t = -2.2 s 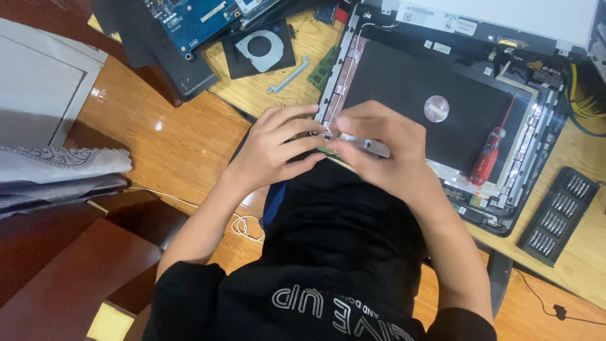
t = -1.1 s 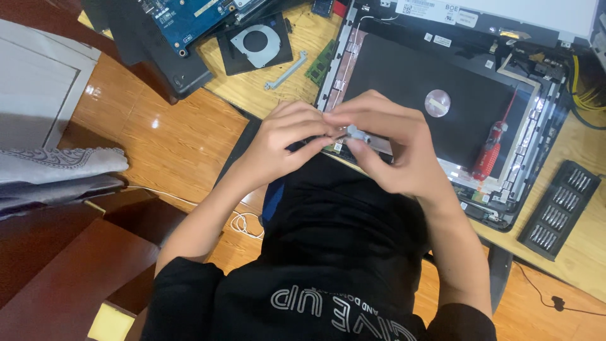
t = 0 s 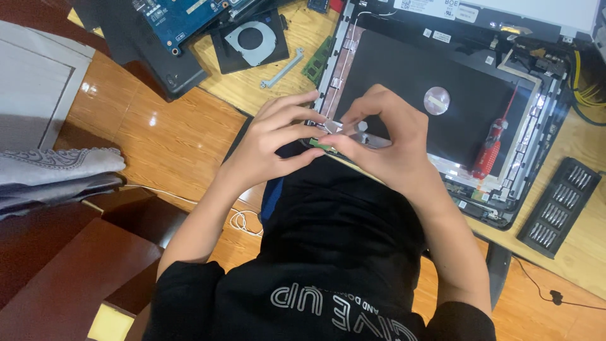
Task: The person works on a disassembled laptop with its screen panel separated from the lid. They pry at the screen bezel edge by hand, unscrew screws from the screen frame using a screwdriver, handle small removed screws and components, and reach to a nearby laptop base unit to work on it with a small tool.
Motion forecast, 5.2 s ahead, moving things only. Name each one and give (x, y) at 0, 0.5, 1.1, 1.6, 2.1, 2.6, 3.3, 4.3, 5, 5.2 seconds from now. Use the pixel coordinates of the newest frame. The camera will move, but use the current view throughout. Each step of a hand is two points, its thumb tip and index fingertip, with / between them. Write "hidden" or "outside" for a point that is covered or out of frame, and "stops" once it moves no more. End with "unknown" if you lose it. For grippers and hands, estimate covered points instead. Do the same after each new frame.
silver precision screwdriver: (351, 128) (329, 118) (328, 123) (329, 123) (335, 127) hidden hidden hidden (333, 125) (332, 127)
left hand: (319, 153)/(322, 136) (323, 138)/(318, 131) (322, 139)/(323, 129) (324, 142)/(324, 129) (323, 143)/(331, 121) (317, 140)/(323, 128) (318, 141)/(325, 127) (315, 139)/(320, 130) (312, 137)/(323, 126) (311, 138)/(319, 131)
right hand: (324, 142)/(349, 117) (332, 136)/(348, 109) (330, 131)/(336, 115) (333, 131)/(338, 119) (331, 135)/(347, 122) (328, 140)/(335, 130) (322, 142)/(328, 128) (322, 139)/(333, 125) (332, 135)/(344, 122) (338, 130)/(349, 117)

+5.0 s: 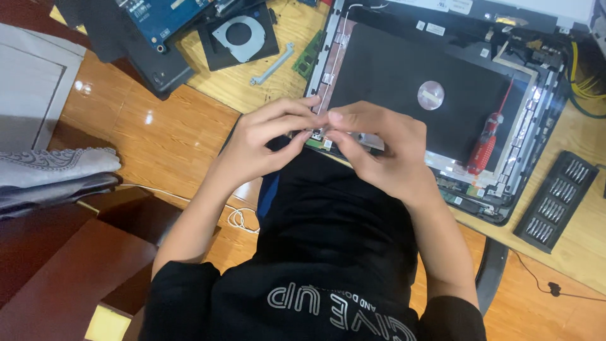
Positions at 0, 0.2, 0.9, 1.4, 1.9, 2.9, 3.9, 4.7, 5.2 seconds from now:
silver precision screwdriver: (327, 123) (326, 126) (329, 124) (346, 122) (356, 115) (349, 69) (253, 37) (256, 39) (262, 49)
blue laptop motherboard: (170, 11) (170, 11) (170, 11) (170, 11) (170, 11) (170, 11) (170, 11) outside outside
black laptop bottom cover: (140, 42) (140, 42) (140, 42) (140, 42) (140, 42) (140, 42) (140, 42) outside outside
left hand: (307, 135)/(318, 124) (306, 136)/(314, 129) (317, 137)/(318, 128) (317, 134)/(323, 123) (323, 138)/(319, 130) (350, 124)/(349, 101) (284, 99)/(266, 65) (209, 26)/outside (199, 34)/outside
right hand: (327, 134)/(338, 120) (333, 128)/(344, 115) (331, 127)/(326, 107) (328, 132)/(337, 120) (346, 114)/(351, 106) (354, 69)/(353, 61) (265, 50)/(252, 30) (267, 47)/(251, 33) (258, 62)/(244, 33)

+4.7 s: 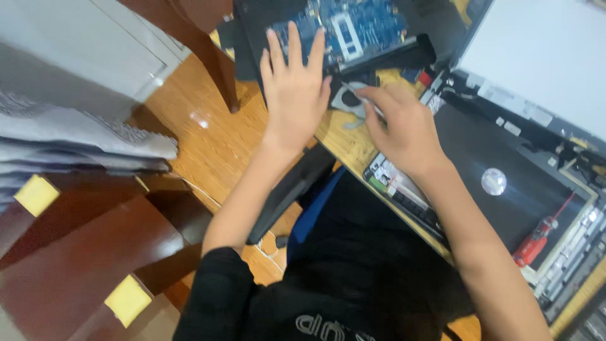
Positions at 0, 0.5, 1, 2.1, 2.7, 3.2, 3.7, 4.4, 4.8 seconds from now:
silver precision screwdriver: (364, 99) (364, 108) (350, 100) (348, 106) (347, 108) (348, 107) (346, 107) (346, 118) (346, 119)
blue laptop motherboard: (339, 34) (348, 19) (345, 3) outside outside outside stops
black laptop bottom cover: (327, 43) (343, 29) (343, 13) (337, 0) outside outside stops
left hand: (326, 78)/(318, 29) (314, 80)/(337, 36) (298, 50)/(327, 12) (347, 89)/(328, 18) (334, 59)/(328, 21) (332, 68)/(324, 34) outside (320, 8)/outside (325, 3)/(325, 1)
right hand: (369, 108)/(362, 94) (357, 116)/(355, 92) (362, 112)/(360, 96) (363, 115)/(359, 104) (364, 116)/(358, 104) (367, 116)/(361, 104) (364, 114)/(358, 103) (366, 128)/(360, 114) (364, 127)/(359, 114)

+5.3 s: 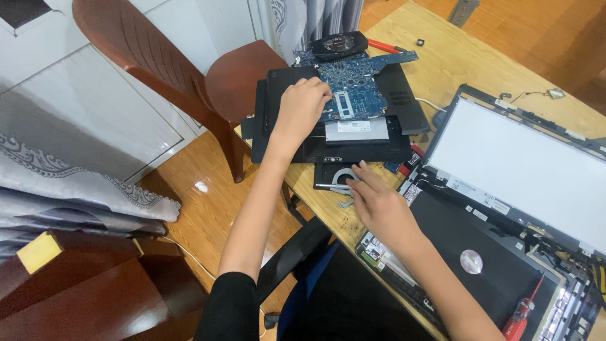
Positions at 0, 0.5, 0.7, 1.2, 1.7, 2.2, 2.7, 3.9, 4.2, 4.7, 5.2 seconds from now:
silver precision screwdriver: (339, 187) (338, 187) (337, 187) (337, 186) (339, 181) (400, 215) (476, 258) (487, 275) (473, 265) (426, 273) (426, 272)
left hand: (328, 97)/(327, 97) (328, 105)/(325, 103) (328, 99)/(323, 97) (329, 101)/(325, 99) (330, 93)/(323, 90) (357, 172)/(357, 168) (413, 256)/(411, 245) (410, 255)/(425, 248) (409, 256)/(420, 254) (398, 224)/(400, 229) (399, 226)/(401, 230)
right hand: (354, 193)/(350, 182) (353, 193)/(350, 183) (352, 193)/(349, 183) (352, 190)/(349, 181) (351, 184)/(348, 175) (362, 205)/(355, 188) (475, 267)/(477, 262) (491, 272)/(488, 268) (474, 262)/(476, 259) (418, 279)/(430, 277) (420, 277)/(429, 277)

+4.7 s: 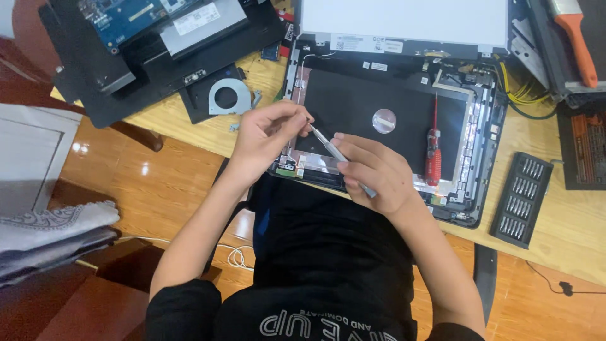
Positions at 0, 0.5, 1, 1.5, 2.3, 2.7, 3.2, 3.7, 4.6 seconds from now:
silver precision screwdriver: (341, 158) (342, 157) (375, 112) (380, 131) (416, 135) (391, 127) (398, 136) (560, 148) (544, 154)
red-handled screwdriver: (434, 152) (434, 152) (434, 152) (434, 152) (434, 152) (434, 152) (434, 152) (434, 152) (460, 132)
left hand: (303, 118)/(310, 121) (305, 119)/(312, 122) (321, 135)/(319, 133) (343, 148)/(344, 136) (369, 160)/(372, 155) (363, 157)/(368, 152) (364, 160)/(368, 155) (447, 184)/(445, 179) (485, 211)/(491, 202)
right hand: (338, 168)/(344, 161) (338, 164)/(345, 161) (376, 133)/(372, 119) (380, 137)/(383, 121) (404, 144)/(399, 137) (378, 159)/(386, 145) (393, 172)/(404, 154) (522, 176)/(543, 170) (516, 179)/(534, 172)

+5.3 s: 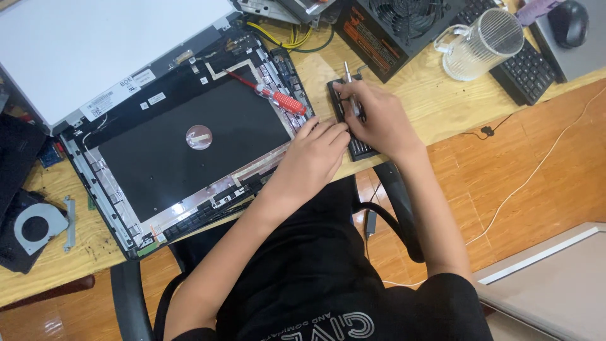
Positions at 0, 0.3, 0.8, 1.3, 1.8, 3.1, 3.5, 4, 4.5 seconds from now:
silver precision screwdriver: (351, 90) (346, 90) (416, 79) (374, 78) (363, 83) hidden hidden hidden hidden
red-handled screwdriver: (277, 98) (277, 98) (277, 98) (277, 98) (277, 98) (277, 98) (268, 111) stops
right hand: (346, 106)/(344, 90) (347, 109)/(341, 85) (406, 80)/(397, 84) (364, 87)/(373, 70) (357, 86)/(361, 71) (353, 84)/(355, 79) (358, 88)/(354, 81) (349, 115)/(338, 92) (346, 112)/(332, 88)

